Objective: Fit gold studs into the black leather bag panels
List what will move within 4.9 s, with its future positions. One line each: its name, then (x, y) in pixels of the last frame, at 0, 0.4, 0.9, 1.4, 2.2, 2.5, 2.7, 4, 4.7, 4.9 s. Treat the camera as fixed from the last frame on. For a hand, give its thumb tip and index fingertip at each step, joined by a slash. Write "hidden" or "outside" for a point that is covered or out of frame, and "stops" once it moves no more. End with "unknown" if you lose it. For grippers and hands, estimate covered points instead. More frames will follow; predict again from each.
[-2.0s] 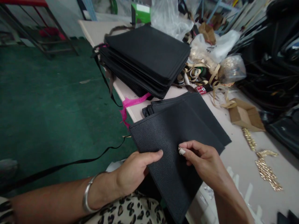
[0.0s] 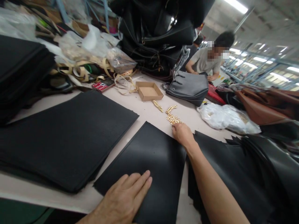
black leather panel: (149, 171) (150, 171) (150, 172) (150, 163) (149, 162) (148, 158) (148, 159) (152, 172) (146, 178) (140, 184)
round gold stud fitting: hidden hidden hidden hidden hidden hidden hidden hidden (128, 181) (118, 169)
left hand: (138, 218)/(152, 182) (141, 221)/(149, 183) (140, 223)/(148, 185) (140, 223)/(147, 187) (139, 221)/(146, 189) (140, 221)/(146, 189) (140, 221)/(146, 189) (137, 203)/(150, 188) (115, 168)/(126, 172) (107, 165)/(117, 167)
right hand: (174, 127)/(173, 128) (174, 123)/(175, 124) (174, 124)/(175, 125) (151, 182)/(148, 185) (149, 178)/(149, 182) (149, 177)/(149, 182) (149, 175)/(151, 180) (171, 166)/(174, 159) (182, 179)/(178, 160) (179, 182)/(178, 168)

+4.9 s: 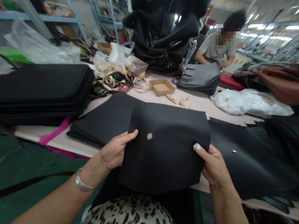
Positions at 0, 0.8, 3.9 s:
black leather panel: (166, 146) (158, 144) (247, 153)
round gold stud fitting: (149, 136) (169, 143) hidden
left hand: (142, 134)/(149, 135) (155, 138)/(159, 133) (227, 137)/(215, 136)
right hand: (195, 145)/(194, 138) (198, 151)/(206, 132) (217, 126)/(225, 122)

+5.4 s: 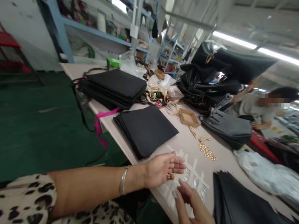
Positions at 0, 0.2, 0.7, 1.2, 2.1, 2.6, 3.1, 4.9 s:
black leather panel: (147, 129) (147, 129) (147, 129) (147, 129) (147, 129) (147, 129) (147, 129) (144, 147)
round gold stud fitting: (169, 176) (167, 174) (163, 169) (158, 165) (153, 161) (141, 152) (128, 144) (143, 141)
left hand: (176, 151)/(184, 163) (167, 148)/(176, 159) (160, 163)/(165, 159) (155, 165)/(166, 165) (149, 164)/(157, 163) (140, 159)/(151, 152) (128, 145)/(135, 144) (137, 138)/(133, 146)

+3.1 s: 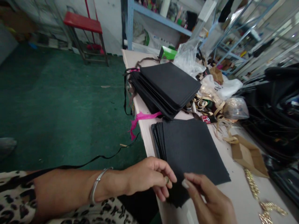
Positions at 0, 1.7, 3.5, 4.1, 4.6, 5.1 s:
black leather panel: (194, 152) (180, 181) outside outside outside outside
round gold stud fitting: (167, 180) (182, 176) hidden hidden hidden hidden
left hand: (168, 188)/(175, 184) (180, 178)/(170, 181) outside unknown
right hand: (191, 173)/(187, 169) (183, 177)/(180, 175) (266, 222)/(260, 222) (258, 212)/(264, 212) (260, 214)/(263, 214) outside

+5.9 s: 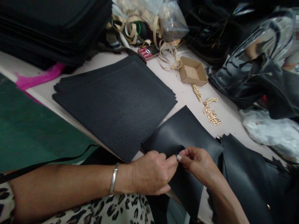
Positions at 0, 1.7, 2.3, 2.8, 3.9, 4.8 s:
black leather panel: (185, 143) (275, 203) stops
black leather panel: (117, 105) (117, 105) (117, 105) (117, 105) (121, 112) (126, 119)
round gold stud fitting: hidden (164, 174) hidden hidden (133, 110) (120, 115)
left hand: (171, 185)/(177, 164) (169, 142)/(187, 154) (118, 142)/(144, 136) (57, 131)/(77, 125) (72, 106)/(66, 101) (97, 113)/(107, 118)
right hand: (178, 156)/(179, 159) (223, 212)/(217, 189) (132, 159)/(124, 156) (131, 106)/(135, 105) (130, 109)/(135, 110) (115, 113)/(124, 115)

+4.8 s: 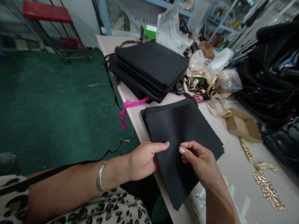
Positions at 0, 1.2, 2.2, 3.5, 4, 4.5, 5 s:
black leather panel: (180, 152) outside outside (231, 214) (232, 209) (227, 207) (219, 207)
left hand: (173, 145)/(178, 151) outside outside outside outside outside outside
right hand: (180, 147)/(181, 148) outside (272, 196)/(270, 192) outside outside outside outside

